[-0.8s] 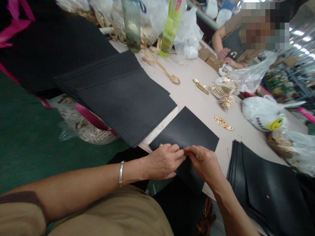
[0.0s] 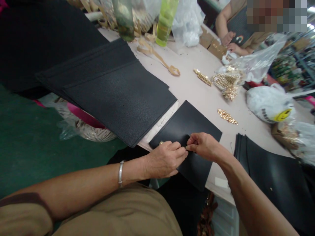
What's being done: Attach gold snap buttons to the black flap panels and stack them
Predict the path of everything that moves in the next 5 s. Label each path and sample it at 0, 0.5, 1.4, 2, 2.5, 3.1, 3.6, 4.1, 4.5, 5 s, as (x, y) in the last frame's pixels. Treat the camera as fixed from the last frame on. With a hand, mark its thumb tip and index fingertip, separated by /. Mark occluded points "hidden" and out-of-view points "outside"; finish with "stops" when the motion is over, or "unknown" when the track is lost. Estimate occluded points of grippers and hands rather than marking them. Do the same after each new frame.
black flap panel: (188, 140) (189, 142) (240, 166) (268, 180) (286, 188) (254, 165) stops
left hand: (177, 170)/(188, 153) (182, 163)/(189, 159) unknown
right hand: (188, 147)/(189, 147) (209, 149)/(216, 141) unknown

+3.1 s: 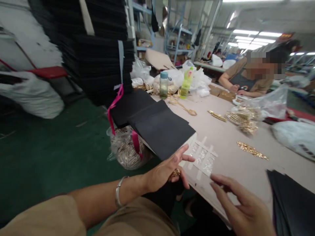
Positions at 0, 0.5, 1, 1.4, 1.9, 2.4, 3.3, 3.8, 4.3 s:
black flap panel: (163, 131) (163, 131) (163, 131) (163, 131) (163, 131) (166, 142) (179, 160) (194, 165) (214, 168)
left hand: (177, 152)/(190, 145) (172, 160)/(180, 145) (171, 157)/(177, 146) (170, 157)/(176, 145) (158, 146)/(164, 149) (152, 146)/(151, 153) (169, 161)/(166, 174) (185, 172)/(184, 177) (196, 176)/(213, 171)
right hand: (220, 188)/(217, 179) (178, 173)/(172, 168) (176, 171)/(170, 168) (172, 166)/(171, 167) (171, 148)/(168, 143) (171, 138)/(170, 141) (176, 160)/(177, 162) (188, 165)/(193, 165) (230, 165)/(227, 159)

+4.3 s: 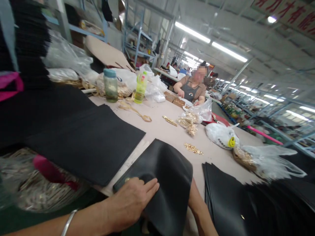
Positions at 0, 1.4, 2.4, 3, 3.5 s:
black flap panel: (160, 184) (159, 182) (156, 180) (155, 180) (171, 192)
gold snap cap: hidden hidden (154, 187) (154, 187) (171, 200)
left hand: (140, 202)/(160, 186) (144, 223)/(158, 190) (144, 223)/(154, 196) (145, 217)/(156, 194) (155, 231)/(171, 212)
right hand: (176, 174)/(173, 168) (203, 158)/(201, 157) (156, 189)/(156, 191) (156, 188)/(161, 183) (198, 193)/(196, 182)

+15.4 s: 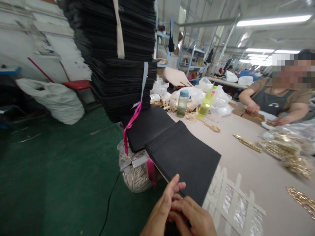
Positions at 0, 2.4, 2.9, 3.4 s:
black flap panel: (187, 159) (306, 233) (277, 229) (262, 227)
left hand: (163, 190)/(176, 178) (230, 232)/(253, 204) unknown

